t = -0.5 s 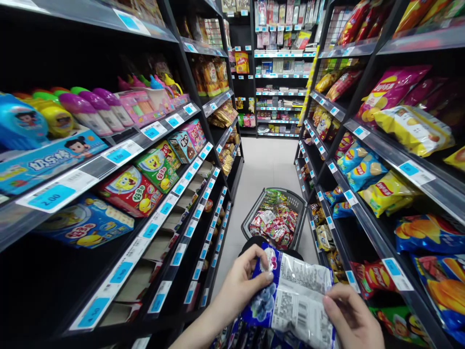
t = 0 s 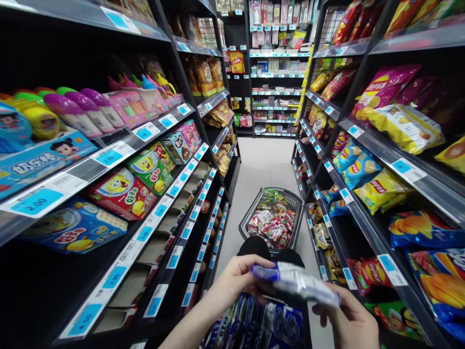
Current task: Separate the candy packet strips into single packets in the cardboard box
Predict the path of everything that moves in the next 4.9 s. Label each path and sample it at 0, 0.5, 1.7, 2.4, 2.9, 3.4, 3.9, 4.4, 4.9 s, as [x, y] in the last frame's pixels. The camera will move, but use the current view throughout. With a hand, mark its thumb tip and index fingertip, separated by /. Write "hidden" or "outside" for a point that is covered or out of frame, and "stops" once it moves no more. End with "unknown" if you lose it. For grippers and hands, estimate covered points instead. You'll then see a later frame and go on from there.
blue QQ candy packet: [296, 284] [296, 286] [297, 301] [304, 277] [292, 293] [291, 303] [286, 283] [272, 217] [258, 219]
blue QQ candy packet: hidden hidden hidden hidden hidden hidden hidden [292, 332] [285, 302]
left hand: [268, 274]/[272, 271] [271, 267]/[268, 271] [279, 293]/[280, 294] [270, 287]/[278, 279] [269, 269]/[254, 290] [268, 282]/[267, 258] [251, 284]/[265, 280] outside [302, 342]/outside
right hand: [323, 293]/[319, 290] [326, 294]/[328, 321] unknown

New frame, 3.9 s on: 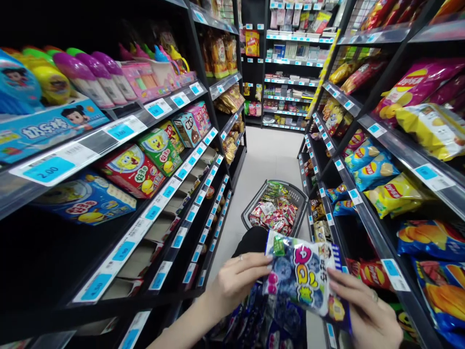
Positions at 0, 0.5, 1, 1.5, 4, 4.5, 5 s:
blue QQ candy packet: [305, 277] [279, 209] [267, 209] stops
blue QQ candy packet: hidden [286, 320] [285, 288] [302, 298] [300, 298] [312, 281] [310, 280]
left hand: [260, 272]/[274, 269] outside/[270, 338] [304, 331]/[300, 339] [281, 293]/[279, 241] [283, 284]/[281, 276] [278, 272]/[274, 284] [281, 268]/[278, 261]
right hand: [338, 289]/[329, 283] [283, 214]/[285, 209] [296, 296]/[289, 300] [339, 285]/[327, 284] unknown

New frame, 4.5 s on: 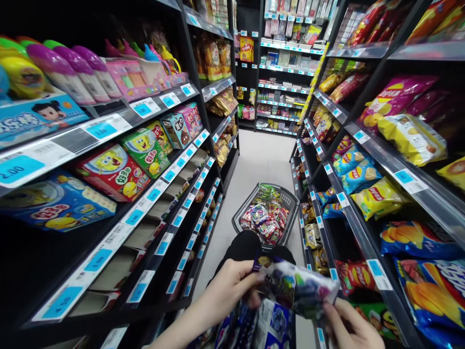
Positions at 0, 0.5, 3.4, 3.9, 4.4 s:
blue QQ candy packet: [298, 286] [296, 284] hidden [252, 217] [252, 217]
left hand: [267, 278]/[262, 291] [270, 274]/[267, 267] [256, 343]/[245, 326] [266, 312]/[259, 314] [275, 321]/[282, 323]

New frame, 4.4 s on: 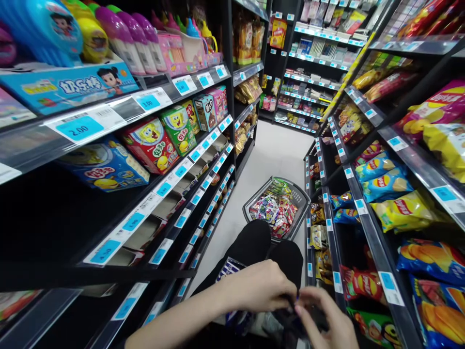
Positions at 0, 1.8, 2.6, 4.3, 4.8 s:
blue QQ candy packet: [292, 316] [312, 284] [318, 279] [306, 290] [322, 294]
left hand: [289, 306]/[297, 310] [278, 275]/[290, 261] [291, 267]/[287, 255] [288, 267]/[284, 266] [288, 277]/[289, 280]

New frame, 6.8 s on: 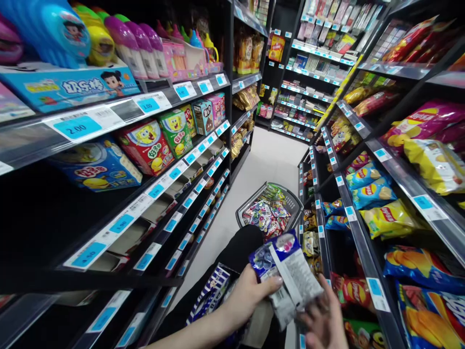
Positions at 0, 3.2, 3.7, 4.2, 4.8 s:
blue QQ candy packet: [286, 276] [311, 289] [309, 293] [301, 287] [275, 224]
left hand: [286, 282]/[286, 268] [284, 286]/[283, 292] [274, 285]/[284, 275] [275, 271]/[260, 287] [253, 306]/[252, 307]

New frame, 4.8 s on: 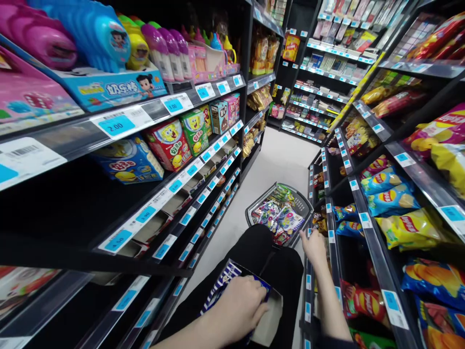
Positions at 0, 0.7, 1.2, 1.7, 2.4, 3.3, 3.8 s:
blue QQ candy packet: hidden [259, 296] [280, 327] [326, 336] [294, 280] [311, 304] [328, 303]
left hand: [263, 303]/[262, 305] [263, 250]/[269, 240] [283, 291]/[292, 277] outside/[318, 332] [276, 289]/[283, 251] [291, 282]/[290, 278] [288, 276]/[279, 289]
right hand: [297, 232]/[300, 234] [265, 315]/[266, 308] [291, 316]/[283, 314] unknown

